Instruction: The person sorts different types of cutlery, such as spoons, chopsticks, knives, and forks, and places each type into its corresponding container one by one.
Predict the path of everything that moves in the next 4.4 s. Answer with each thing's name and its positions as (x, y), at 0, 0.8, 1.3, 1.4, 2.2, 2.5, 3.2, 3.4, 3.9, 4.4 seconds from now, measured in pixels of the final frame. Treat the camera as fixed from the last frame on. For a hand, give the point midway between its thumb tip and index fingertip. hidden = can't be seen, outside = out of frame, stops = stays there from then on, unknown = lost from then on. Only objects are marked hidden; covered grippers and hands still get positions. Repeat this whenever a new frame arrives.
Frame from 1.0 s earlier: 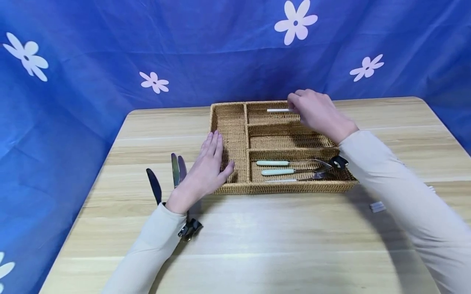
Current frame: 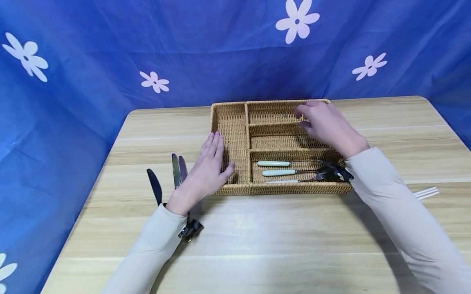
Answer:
white chopstick: (416, 196) (416, 196) (416, 196) (416, 196) (404, 205) (403, 207) (402, 207) (403, 206) (406, 199) (402, 186)
right hand: (288, 120) (392, 192) (389, 205) (387, 205) (386, 205) (384, 207) (387, 204) (389, 203) (395, 195) (391, 181)

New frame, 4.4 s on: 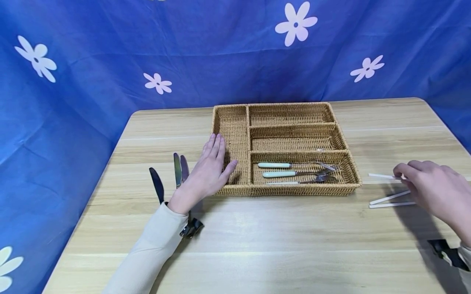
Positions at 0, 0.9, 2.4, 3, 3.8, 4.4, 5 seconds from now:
white chopstick: (400, 179) (365, 150) (316, 115) (296, 119) hidden hidden hidden
right hand: (392, 180) (354, 148) (306, 114) (286, 107) (361, 157) (390, 208) (390, 209)

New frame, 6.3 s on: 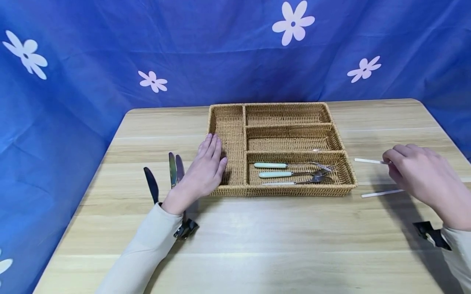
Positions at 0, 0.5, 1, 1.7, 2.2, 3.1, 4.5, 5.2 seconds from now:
white chopstick: (386, 163) (367, 142) (345, 136) (316, 123) (303, 118) hidden hidden hidden
right hand: (380, 165) (359, 142) (339, 136) (308, 123) (294, 118) (341, 147) (386, 195) (385, 180)

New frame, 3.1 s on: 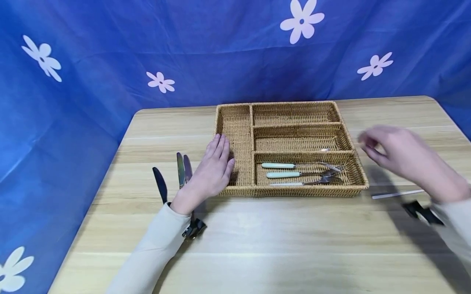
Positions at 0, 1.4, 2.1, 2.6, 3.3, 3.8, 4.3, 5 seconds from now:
white chopstick: (405, 194) (404, 194) (404, 186) (394, 160) (351, 124) (321, 114) (302, 115) hidden
right hand: (351, 147) (399, 196) (397, 181) (389, 162) (345, 122) (313, 112) (296, 112) (329, 118)

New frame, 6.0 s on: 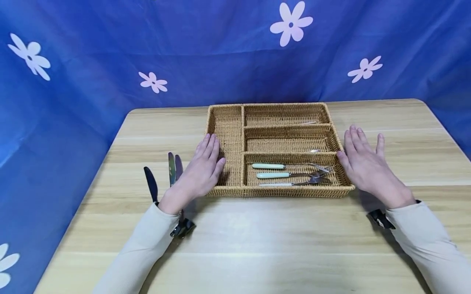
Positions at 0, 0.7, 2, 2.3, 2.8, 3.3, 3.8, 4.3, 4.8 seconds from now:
black table knife: (155, 201) (157, 206) (158, 190) (174, 168) (206, 145) (231, 150) stops
left hand: (208, 148) (141, 191) (144, 201) (163, 181) (193, 155) (218, 160) (218, 162) (156, 192) (158, 203)

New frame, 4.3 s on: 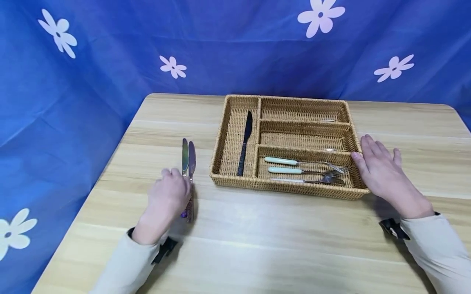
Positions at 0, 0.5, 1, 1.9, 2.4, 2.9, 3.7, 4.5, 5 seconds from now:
iridescent purple table knife: (185, 177) (188, 177) (180, 180) (175, 174) (209, 138) (238, 129) (236, 143) stops
rose-gold table knife: (191, 180) (191, 180) (191, 180) (191, 180) (191, 180) (191, 180) (191, 180) (191, 180) (175, 184)
left hand: (170, 176) (171, 187) (168, 188) (161, 180) (191, 151) (224, 140) (222, 146) (216, 141) (171, 182)

